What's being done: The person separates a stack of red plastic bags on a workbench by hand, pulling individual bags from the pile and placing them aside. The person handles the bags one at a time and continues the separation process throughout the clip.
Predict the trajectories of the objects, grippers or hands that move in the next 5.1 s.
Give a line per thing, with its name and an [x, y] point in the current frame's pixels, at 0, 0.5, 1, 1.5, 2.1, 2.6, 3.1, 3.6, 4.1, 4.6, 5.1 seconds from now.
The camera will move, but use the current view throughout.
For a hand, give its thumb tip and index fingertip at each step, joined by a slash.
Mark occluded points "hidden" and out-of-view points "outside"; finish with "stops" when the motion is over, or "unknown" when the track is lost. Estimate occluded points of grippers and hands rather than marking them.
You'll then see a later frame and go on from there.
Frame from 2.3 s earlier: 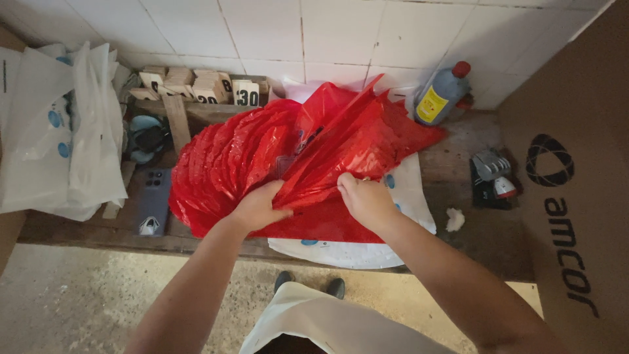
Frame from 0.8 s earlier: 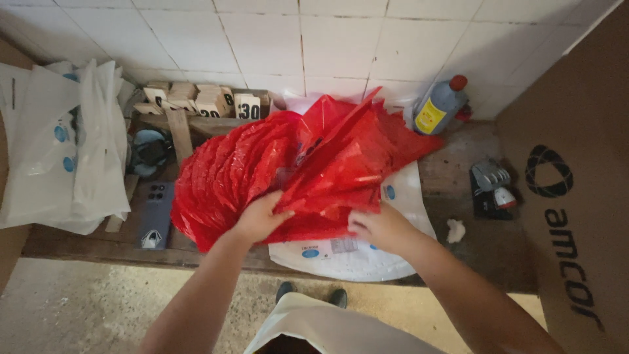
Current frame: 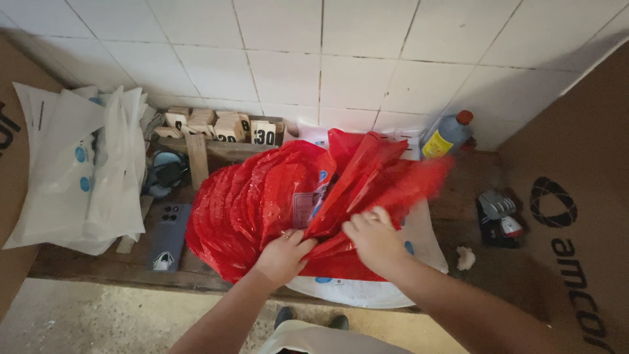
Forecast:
left hand: [308, 261]/[313, 244] [300, 268]/[319, 251] [293, 273]/[309, 254] [300, 259]/[309, 235] [292, 237]/[291, 240] [290, 234]/[289, 238] [287, 232]/[287, 234] [290, 231]/[289, 234] [289, 232]/[288, 236] [292, 235]/[287, 237] [296, 241]/[289, 236]
right hand: [352, 238]/[353, 234] [344, 229]/[326, 214] [391, 257]/[383, 230] [356, 251]/[361, 237] [393, 224]/[381, 218] [352, 262]/[356, 245] [400, 197]/[395, 193] [358, 249]/[358, 236] [347, 260]/[354, 235] [336, 285]/[338, 275] [318, 271]/[335, 242]

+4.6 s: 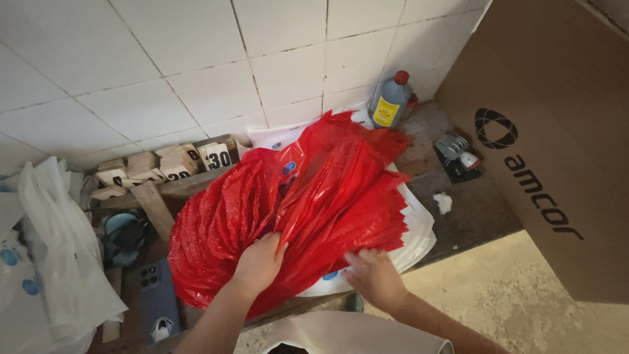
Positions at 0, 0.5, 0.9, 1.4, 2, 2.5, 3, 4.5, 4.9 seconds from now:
left hand: [289, 246]/[284, 249] [294, 249]/[285, 247] [293, 250]/[284, 245] [287, 243]/[283, 241] [289, 246]/[283, 247] [287, 243]/[283, 246] [292, 247]/[283, 246] [309, 275]/[286, 237] [297, 261]/[284, 246]
right hand: [347, 274]/[345, 264] [325, 268]/[331, 235] [320, 267]/[314, 242] [329, 269]/[321, 247] [342, 229]/[341, 223] [326, 279]/[322, 272] [329, 244]/[350, 224] [329, 269]/[330, 257] [346, 239]/[358, 218]

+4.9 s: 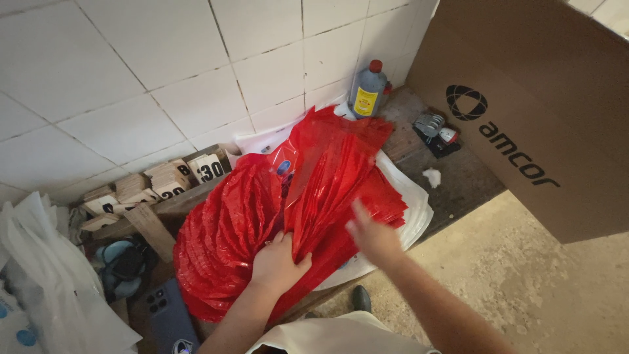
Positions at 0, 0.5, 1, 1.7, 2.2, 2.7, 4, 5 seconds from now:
left hand: [309, 255]/[293, 243] [312, 251]/[292, 242] [305, 245]/[293, 245] [306, 251]/[291, 245] [303, 248]/[293, 245] [299, 243]/[291, 242] [321, 261]/[302, 249] [324, 265]/[314, 249]
right hand: [353, 224]/[360, 204] [350, 241]/[344, 227] [341, 239]/[339, 230] [349, 240]/[347, 230] [344, 244]/[349, 227] [326, 263]/[322, 246] [364, 193]/[344, 179] [339, 222]/[334, 221]

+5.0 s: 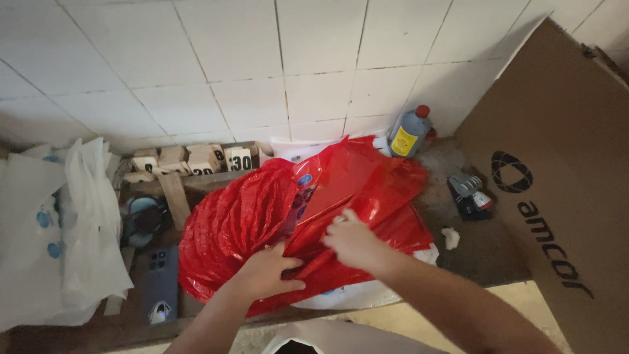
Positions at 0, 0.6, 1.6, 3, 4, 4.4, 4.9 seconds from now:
stack of red plastic bags: [303, 221] [306, 221] [313, 222] [315, 227] stops
left hand: [306, 285]/[304, 267] [308, 288]/[310, 268] [311, 284]/[295, 278] [296, 267]/[282, 244] [283, 304]/[265, 259] [298, 270]/[301, 236] unknown
right hand: [337, 250]/[334, 247] [333, 256]/[312, 237] [341, 233]/[310, 223] [378, 259]/[384, 237] [274, 215]/[276, 178] [356, 270]/[361, 240] outside

